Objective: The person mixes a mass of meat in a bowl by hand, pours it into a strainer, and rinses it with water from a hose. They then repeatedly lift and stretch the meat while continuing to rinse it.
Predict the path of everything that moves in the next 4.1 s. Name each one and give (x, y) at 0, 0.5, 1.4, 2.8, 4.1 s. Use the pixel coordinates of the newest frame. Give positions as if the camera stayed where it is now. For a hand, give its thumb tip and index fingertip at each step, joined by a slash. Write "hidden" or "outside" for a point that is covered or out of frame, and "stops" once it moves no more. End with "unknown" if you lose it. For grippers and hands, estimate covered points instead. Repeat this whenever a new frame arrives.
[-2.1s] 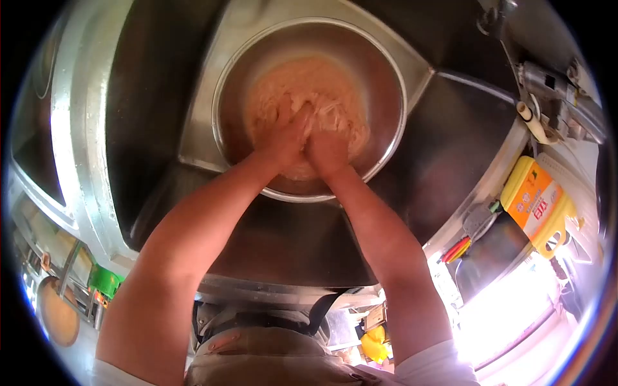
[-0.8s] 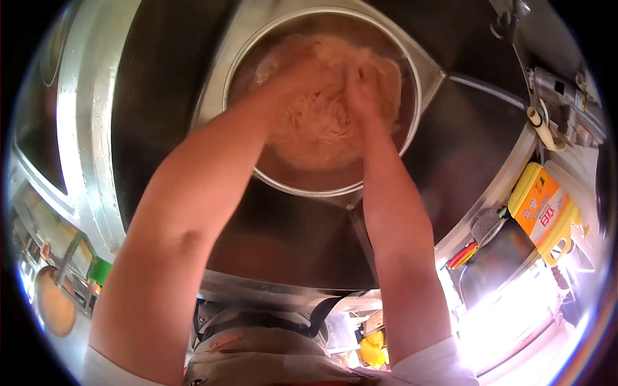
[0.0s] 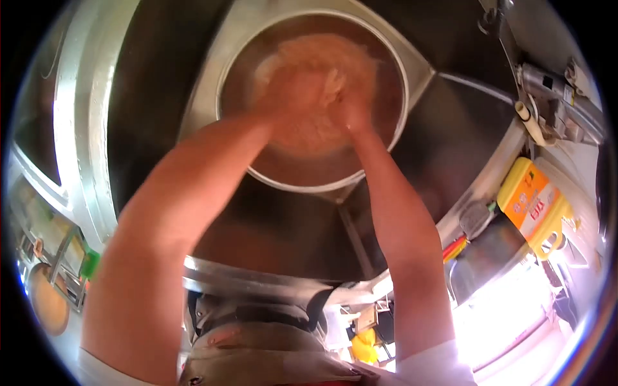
left hand: (330, 88)/(330, 78) (332, 87)/(332, 70) (316, 120)/(326, 90) (303, 130)/(306, 103) (298, 102)/(293, 73)
right hand: (328, 96)/(335, 80) (318, 97)/(320, 97) (327, 122)/(328, 112) (309, 131)/(320, 113) (314, 123)/(315, 111)

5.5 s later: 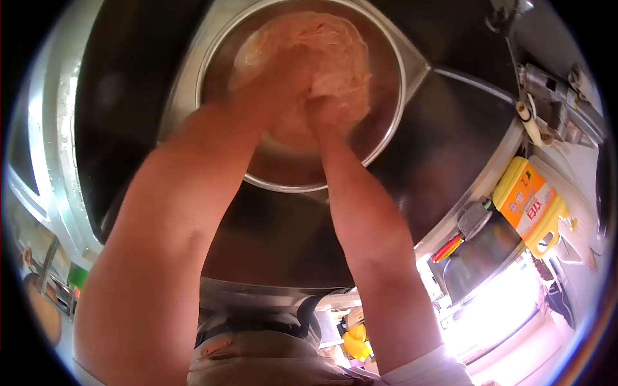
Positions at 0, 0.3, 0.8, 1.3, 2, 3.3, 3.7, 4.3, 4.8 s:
mass of pink meat strips: (314, 72) (305, 84) (296, 91) (293, 78) (300, 81) (292, 92) (311, 83) (299, 96) (290, 71)
left hand: (321, 81)/(324, 68) (308, 64)/(307, 38) (296, 117)/(297, 89) (299, 101)/(308, 80) (300, 47)/(294, 34) (283, 103)/(281, 94) (304, 46)/(315, 34) (299, 104)/(299, 90) (305, 104)/(319, 77)
right hand: (313, 88)/(316, 88) (342, 81)/(349, 73) (305, 130)/(307, 110) (302, 125)/(312, 97) (334, 86)/(341, 70) (298, 126)/(299, 123) (343, 100)/(335, 99) (306, 123)/(314, 107) (319, 111)/(336, 83)

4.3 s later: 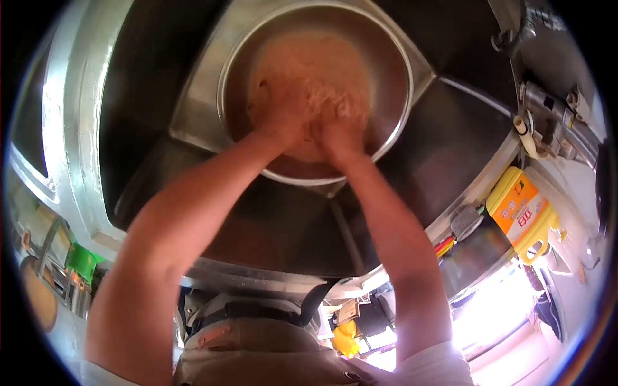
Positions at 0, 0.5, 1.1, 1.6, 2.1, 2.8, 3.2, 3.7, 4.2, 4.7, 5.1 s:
mass of pink meat strips: (311, 96) (305, 73) (323, 85) (310, 91) (333, 74) (320, 88) (313, 91) (309, 95) (311, 95) (317, 93) (313, 103)
left hand: (311, 104)/(311, 91) (318, 105)/(333, 82) (345, 83)/(345, 69) (327, 132)/(332, 90) (354, 69)/(360, 51) (347, 68)/(352, 54) (333, 92)/(340, 74) (317, 84)/(313, 75) (306, 120)/(309, 105) (323, 64)/(326, 50) (321, 131)/(323, 112)
right hand: (316, 122)/(324, 107) (329, 112)/(347, 87) (333, 106)/(329, 103) (334, 96)/(334, 89) (338, 71)/(350, 58) (330, 106)/(329, 100) (341, 59)/(333, 59) (317, 103)/(327, 89) (312, 128)/(312, 116) (343, 100)/(342, 93) (326, 115)/(322, 103)

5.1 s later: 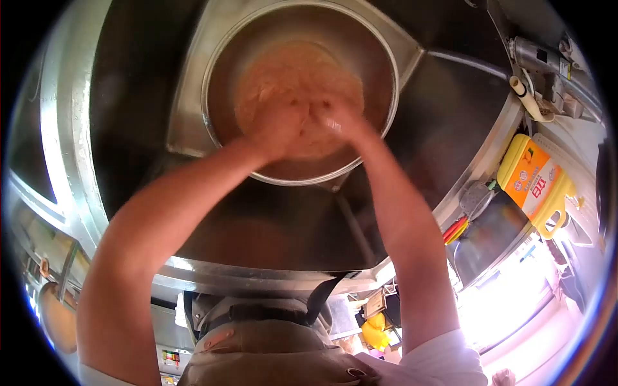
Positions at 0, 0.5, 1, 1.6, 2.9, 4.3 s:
mass of pink meat strips: (297, 96) (307, 82) (298, 87) (301, 99) (303, 85) (297, 90)
left hand: (308, 122)/(308, 103) (323, 77)/(321, 60) (305, 93)/(305, 85) (324, 91)/(322, 77) (355, 70)/(348, 55) (290, 119)/(288, 103)
right hand: (312, 106)/(308, 95) (316, 82)/(326, 69) (299, 115)/(301, 109) (315, 67)/(319, 56) (291, 101)/(291, 97) (300, 133)/(302, 122)

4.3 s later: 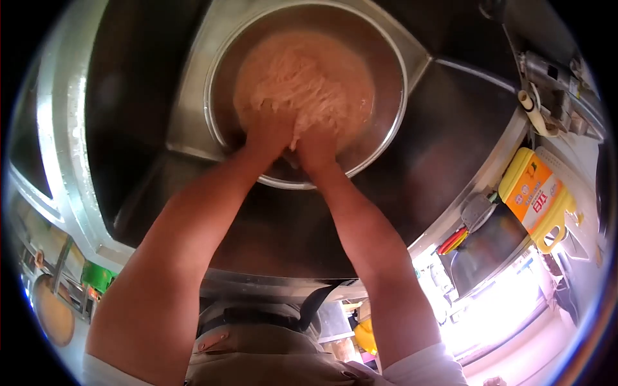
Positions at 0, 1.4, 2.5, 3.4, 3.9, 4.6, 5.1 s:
mass of pink meat strips: (299, 92) (303, 75) (309, 98) (305, 104) (310, 91) (305, 96) (305, 98)
left hand: (291, 122)/(290, 105) (324, 87)/(333, 64) (321, 128)/(323, 103) (282, 116)/(284, 100) (304, 65)/(301, 45) (305, 83)/(301, 70) (291, 122)/(291, 103)
right hand: (301, 136)/(304, 125) (315, 100)/(321, 84) (322, 92)/(303, 88) (294, 141)/(302, 124) (343, 83)/(351, 75) (312, 87)/(317, 81) (302, 127)/(302, 124)

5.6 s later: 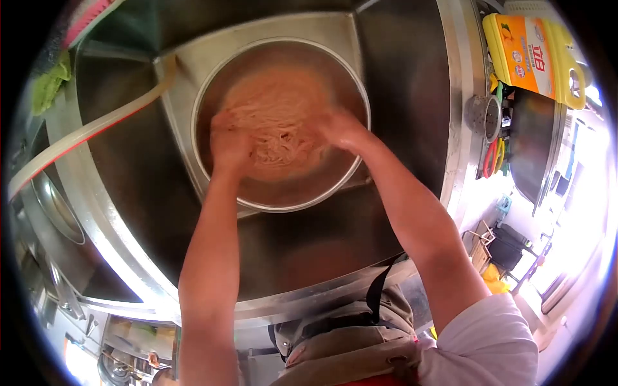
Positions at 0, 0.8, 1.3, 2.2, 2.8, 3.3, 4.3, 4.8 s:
mass of pink meat strips: (275, 130) (276, 114) (280, 125) (282, 132) (268, 118) (268, 115) (283, 123) (278, 126)
left hand: (253, 116)/(247, 104) (268, 102)/(260, 95) (291, 147)/(287, 138) (301, 158)/(287, 140) (291, 145)/(284, 124) (283, 102)/(278, 93) (284, 115)/(274, 104) (281, 154)/(277, 149)
right hand: (306, 127)/(306, 120) (290, 120)/(295, 116) (301, 148)/(302, 145) (299, 148)/(299, 135) (303, 140)/(296, 128) (279, 132)/(278, 124) (289, 132)/(290, 116) (293, 150)/(295, 137)

